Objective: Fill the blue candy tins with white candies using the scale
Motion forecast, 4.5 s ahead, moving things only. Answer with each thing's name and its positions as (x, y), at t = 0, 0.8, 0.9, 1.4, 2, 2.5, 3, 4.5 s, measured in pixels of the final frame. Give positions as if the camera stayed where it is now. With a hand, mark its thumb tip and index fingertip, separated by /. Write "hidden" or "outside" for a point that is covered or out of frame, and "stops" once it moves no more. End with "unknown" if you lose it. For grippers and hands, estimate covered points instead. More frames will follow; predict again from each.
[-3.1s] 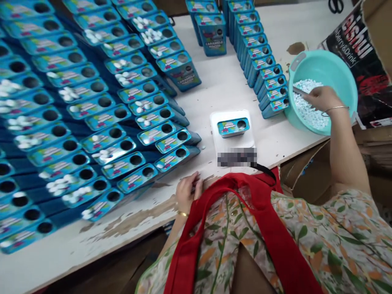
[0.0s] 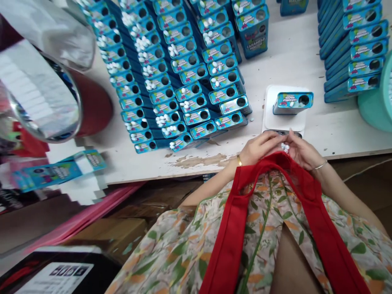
blue candy tin: (293, 102) (293, 102) (293, 102) (295, 102) outside outside stops
blue candy tin: (254, 31) (254, 31) (254, 31) (254, 31) (254, 31) (258, 32) (300, 96) (293, 100)
handful of white candies: (307, 140) (291, 152) (289, 154) (302, 141) (316, 146) (313, 142) (322, 149) hidden
left hand: (274, 145)/(278, 135) (283, 147)/(285, 142) (286, 131)/(285, 126) (311, 131)/(312, 117) (308, 11)/outside (271, 35)/(267, 32) (303, 96)/(299, 96) (255, 152)/(254, 154)

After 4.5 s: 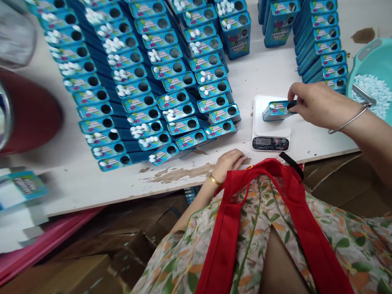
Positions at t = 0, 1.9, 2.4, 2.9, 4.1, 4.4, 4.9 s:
left hand: (246, 160)/(245, 162) (288, 130)/(289, 104) (257, 148)/(257, 138) (236, 158)/(236, 152) stops
right hand: (290, 108)/(287, 103) (349, 115)/(356, 109) (346, 113)/(346, 109) (332, 103)/(329, 98) (291, 101)/(287, 105) (293, 98)/(291, 99) (304, 106)/(308, 108)

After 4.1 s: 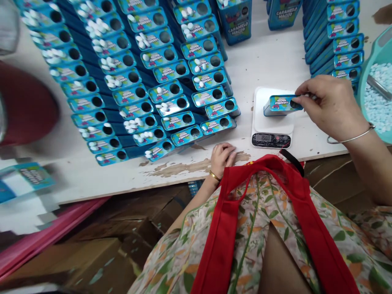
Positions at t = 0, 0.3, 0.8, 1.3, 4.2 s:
left hand: (234, 153)/(236, 149) (234, 152)/(236, 149) (234, 152)/(236, 149) (234, 152)/(236, 149) (272, 84)/(277, 70)
right hand: (295, 96)/(291, 101) (298, 93)/(296, 94) (310, 103)/(314, 105) (307, 89)/(293, 80) unknown

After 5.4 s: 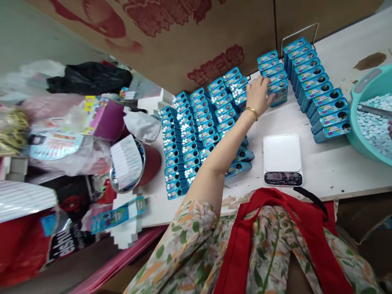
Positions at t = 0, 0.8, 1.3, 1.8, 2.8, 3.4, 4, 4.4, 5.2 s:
blue candy tin: (244, 101) (285, 147) (281, 149) stops
metal scoop: (374, 111) (376, 121) (354, 138) (354, 138) (354, 138) (379, 114) (366, 123) stops
handful of white candies: hidden hidden hidden hidden hidden hidden outside (346, 120) (293, 139)
left hand: (271, 94)/(269, 84) (286, 151)/(285, 149) (249, 163)/(252, 159) (255, 175)/(255, 172) (294, 168)/(293, 146) (268, 167)/(271, 152) (257, 166)/(259, 158) (249, 182)/(252, 175) (257, 185)/(261, 181)

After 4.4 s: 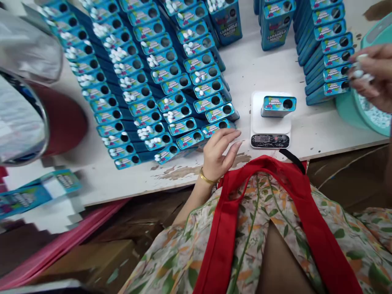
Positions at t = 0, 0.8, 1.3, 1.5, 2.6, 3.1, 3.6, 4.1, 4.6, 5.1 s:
blue candy tin: (278, 106) (278, 106) (278, 106) (278, 106) (282, 105) (278, 106) (278, 106) (278, 106) (278, 106) (288, 63)
handful of white candies: (361, 72) (297, 93) (317, 100) (324, 121) (319, 132) (318, 123) (317, 115) (313, 128) (310, 135) (308, 140)
left hand: (240, 143)/(242, 135) (247, 147)/(250, 144) (252, 151)/(255, 145) (261, 156)/(265, 151) (288, 114)/(288, 105) (237, 155)/(239, 155) (237, 153)/(237, 153) (236, 154)/(238, 151) (240, 154)/(244, 150) (286, 74)/(289, 58)
right hand: (340, 70)/(342, 66) (285, 104)/(284, 95) (304, 92)/(306, 92) (313, 111)/(317, 112) (316, 120)/(310, 129) (295, 106)/(297, 111) (313, 102)/(309, 106) (308, 111)/(307, 115) unknown

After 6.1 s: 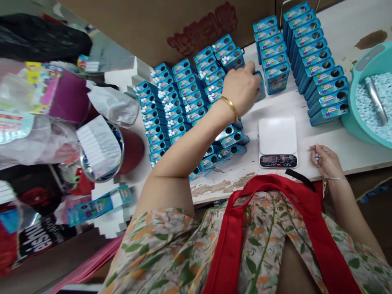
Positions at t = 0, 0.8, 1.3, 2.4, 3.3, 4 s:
blue candy tin: (256, 85) (279, 131) (280, 130) (286, 128) (279, 129) (279, 129)
handful of white candies: (317, 157) (319, 144) (321, 131) hidden hidden hidden
left hand: (259, 90)/(257, 90) (259, 136)/(261, 123) (268, 137)/(272, 126) (287, 127)/(290, 129) (251, 150)/(263, 138) (251, 162)/(254, 158)
right hand: (315, 145)/(311, 148) (310, 154)/(312, 152) (302, 133)/(308, 131) (290, 123)/(292, 117) (349, 118)/(351, 102) (385, 101)/(391, 99)

